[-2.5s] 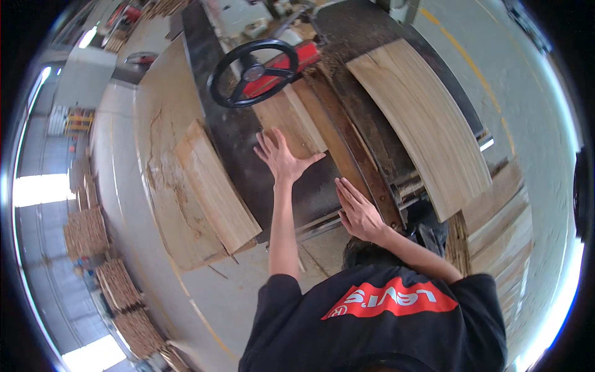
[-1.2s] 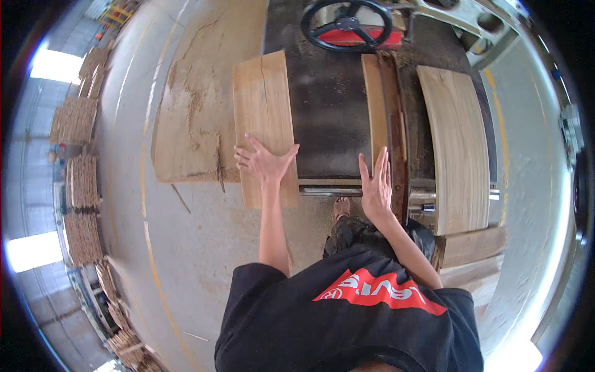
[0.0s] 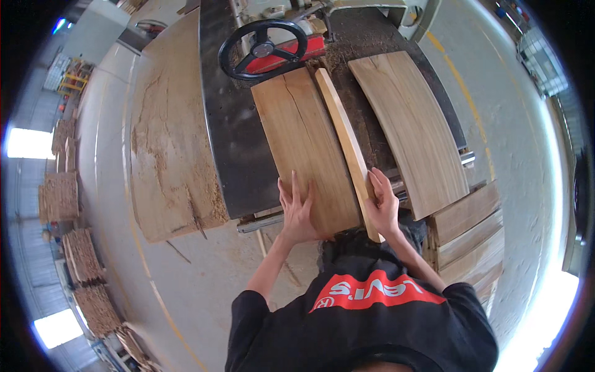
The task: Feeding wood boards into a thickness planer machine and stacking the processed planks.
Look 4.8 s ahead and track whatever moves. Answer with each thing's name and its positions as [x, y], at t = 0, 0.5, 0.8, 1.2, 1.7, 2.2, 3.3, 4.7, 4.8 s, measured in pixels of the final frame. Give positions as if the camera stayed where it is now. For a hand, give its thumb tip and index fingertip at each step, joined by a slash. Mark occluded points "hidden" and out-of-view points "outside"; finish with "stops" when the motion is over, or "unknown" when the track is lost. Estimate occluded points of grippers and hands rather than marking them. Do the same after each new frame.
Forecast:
brown wooden board with a cracked end: [305, 151] [307, 123] [295, 109] [300, 86] [298, 76] stops
wide pale wooden board: [411, 128] [411, 128] [411, 128] [411, 128] [411, 128] [403, 127] [386, 152] [265, 188] [262, 187]
narrow wooden strip: [350, 149] [344, 139] [344, 138] [343, 134] [344, 143] [350, 140] stops
left hand: [332, 236]/[310, 179] [319, 195]/[298, 143] [312, 169]/[292, 117] [306, 140]/[271, 88] [292, 118]/[255, 103] [363, 164]/[358, 144] [373, 164]/[359, 164] [306, 266]/[250, 237] [305, 263]/[254, 235]
right hand: [369, 200]/[375, 169] [361, 196]/[370, 167] [363, 196]/[370, 167] [361, 197]/[371, 168] [360, 190]/[368, 163] [434, 171]/[450, 159] [411, 199]/[408, 198] [309, 200]/[305, 184] [312, 203]/[309, 187]

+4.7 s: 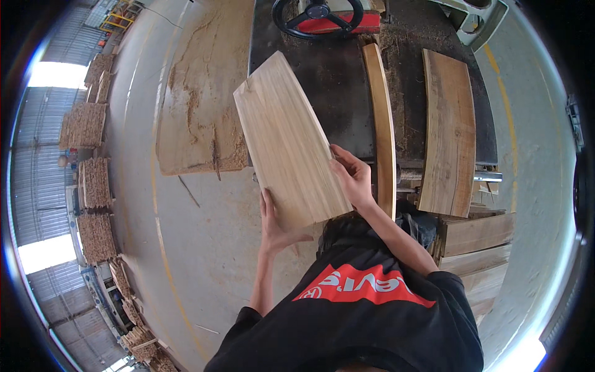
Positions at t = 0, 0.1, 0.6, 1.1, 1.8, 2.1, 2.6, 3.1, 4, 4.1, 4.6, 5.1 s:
brown wooden board with a cracked end: [347, 38] [347, 38] [347, 38] [347, 38] [347, 38] [347, 38] [347, 38] [347, 38] [236, 30] [239, 60] [264, 143] [293, 131]
wide pale wooden board: [290, 141] [288, 140] [294, 138] [325, 121] [324, 90] [317, 70] [295, 43] outside stops
left hand: [310, 230]/[263, 187] [309, 228]/[267, 185] [291, 222]/[270, 179] [318, 207]/[303, 163] [322, 163]/[301, 114] [321, 140]/[300, 92] [227, 83]/[203, 81] [240, 60]/[220, 54] [274, 79]/[252, 69] [283, 120]/[261, 112] [269, 216]/[297, 198] [316, 217]/[287, 168]
right hand: [330, 164]/[331, 148] [333, 168]/[334, 153] [324, 203]/[342, 183] [333, 200]/[341, 174] [337, 129]/[350, 111] [335, 104]/[344, 88] [336, 68]/[335, 62] [312, 111]/[314, 95] [313, 104]/[314, 93] [318, 102]/[316, 96] [301, 156]/[308, 136] [335, 154]/[349, 124]

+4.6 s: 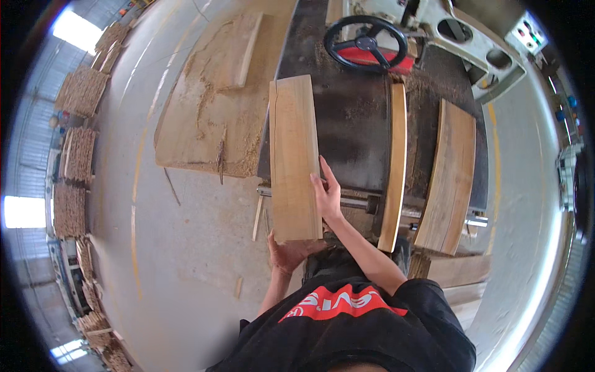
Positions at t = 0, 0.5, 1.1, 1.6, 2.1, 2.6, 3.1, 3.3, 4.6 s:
brown wooden board with a cracked end: [295, 158] [331, 153] [349, 151] [352, 146] [376, 138] [396, 112] [371, 72] [350, 54] [288, 12]
narrow wooden strip: [396, 166] [396, 166] [395, 163] [377, 154] [367, 142] [380, 131] [381, 124] stops
left hand: [272, 230]/[300, 216] [316, 238]/[299, 186] [327, 229]/[313, 177] [328, 228]/[317, 177] [333, 230]/[325, 177] [345, 207]/[339, 155] [355, 156]/[343, 105] [358, 144]/[344, 92] [258, 85]/[228, 82]
right hand: [314, 176]/[323, 158] [353, 181]/[374, 157] [397, 189]/[404, 174] [380, 176]/[379, 170] [349, 179]/[356, 161] [354, 180]/[368, 161] [358, 178]/[372, 157] [360, 177]/[374, 154] [366, 168]/[374, 150]

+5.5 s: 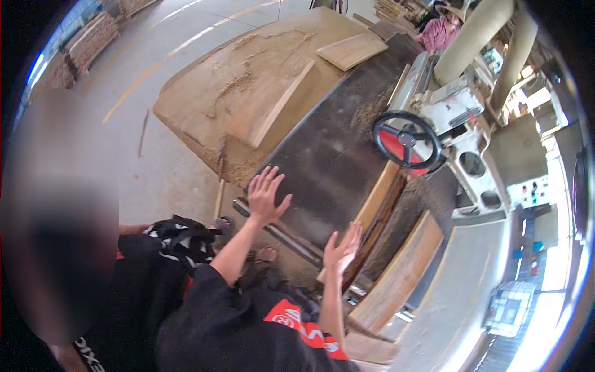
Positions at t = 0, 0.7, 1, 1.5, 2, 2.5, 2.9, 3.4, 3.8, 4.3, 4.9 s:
light wooden board with a split: [271, 102] [271, 102] [271, 102] [271, 102] [271, 102] [271, 102] [276, 103] [292, 154] [296, 207] [296, 215] [337, 220]
narrow wooden strip: [368, 212] [370, 209] [369, 210] [374, 208] [372, 210] [370, 210] [367, 211] [365, 206] [366, 203] [365, 213] [373, 245]
left hand: [288, 194]/[281, 174] [291, 191]/[284, 174] [183, 96]/[173, 90] [41, 107]/[27, 131] [38, 109]/[25, 134] [178, 92]/[161, 87] [270, 138]/[245, 106] [243, 185]/[269, 179] [247, 211]/[288, 210] [242, 212]/[279, 207] [299, 254]/[304, 217]
right hand: [339, 232]/[354, 221] [341, 232]/[355, 221] [340, 229]/[352, 218] [341, 228]/[352, 218] [341, 229]/[352, 220] [340, 232]/[351, 222] [341, 232]/[353, 223] [341, 231]/[353, 221] [334, 239]/[352, 222] [338, 260]/[361, 237] [349, 297]/[374, 282]

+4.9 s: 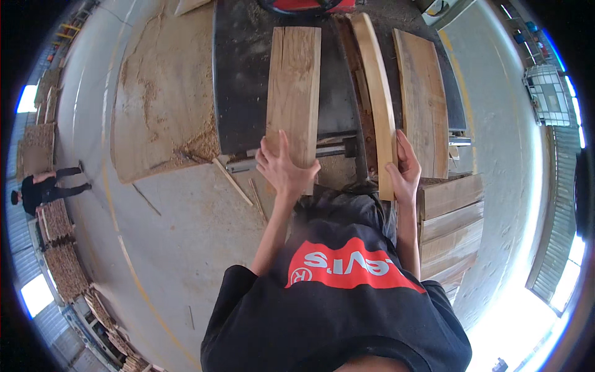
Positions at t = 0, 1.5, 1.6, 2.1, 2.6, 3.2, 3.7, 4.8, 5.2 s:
light wooden board with a split: [293, 104] [306, 25] [308, 24] [314, 13] stops
brown wooden board with a cracked end: hidden [223, 3] [223, 3] [232, 22] [267, 95] [252, 125] [294, 108] [323, 65] [324, 56]
narrow wooden strip: [379, 100] [358, 84] stops
left hand: [312, 162]/[282, 129] [308, 86]/[297, 50] [278, 58]/[266, 32] [235, 61]/[232, 62] [279, 166]/[279, 156] [241, 165]/[285, 139] [310, 166]/[288, 148] [324, 106]/[312, 85] [229, 12]/[220, 9]
right hand: [389, 165]/[400, 132] [318, 64]/[316, 56] [317, 58]/[316, 51] [302, 86]/[303, 73] [304, 153]/[309, 124] [297, 210]/[288, 182] [317, 193]/[315, 187] [336, 115]/[327, 125] [335, 86]/[324, 99]

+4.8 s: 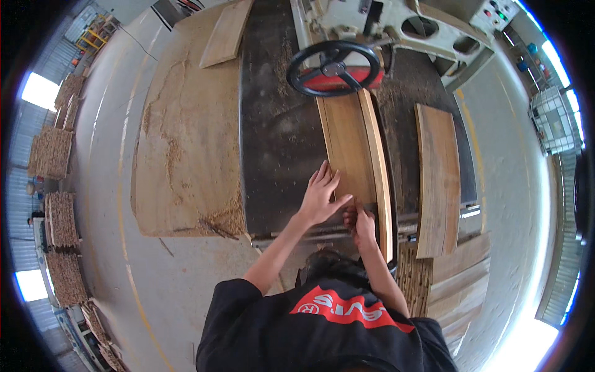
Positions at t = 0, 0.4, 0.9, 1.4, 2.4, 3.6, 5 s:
light wooden board with a split: [351, 115] [351, 115] [351, 115] [351, 115] [351, 115] [351, 115] [205, 113]
brown wooden board with a cracked end: [348, 147] [349, 134] [351, 132] hidden hidden hidden hidden
wide pale wooden board: [226, 33] [226, 33] [226, 32] [225, 29] [257, 195] [352, 188] [317, 110]
left hand: [348, 196]/[337, 171] [255, 75]/[246, 69] [227, 53]/[206, 64] [231, 50]/[229, 56] [303, 281]/[285, 261] [344, 253]/[329, 211] [228, 154]/[209, 145]
right hand: [358, 198]/[348, 208] [358, 170]/[347, 183] [341, 176]/[341, 180] [338, 173]/[339, 177] [309, 226]/[314, 202] [367, 241]/[356, 245] [358, 142]/[350, 148]

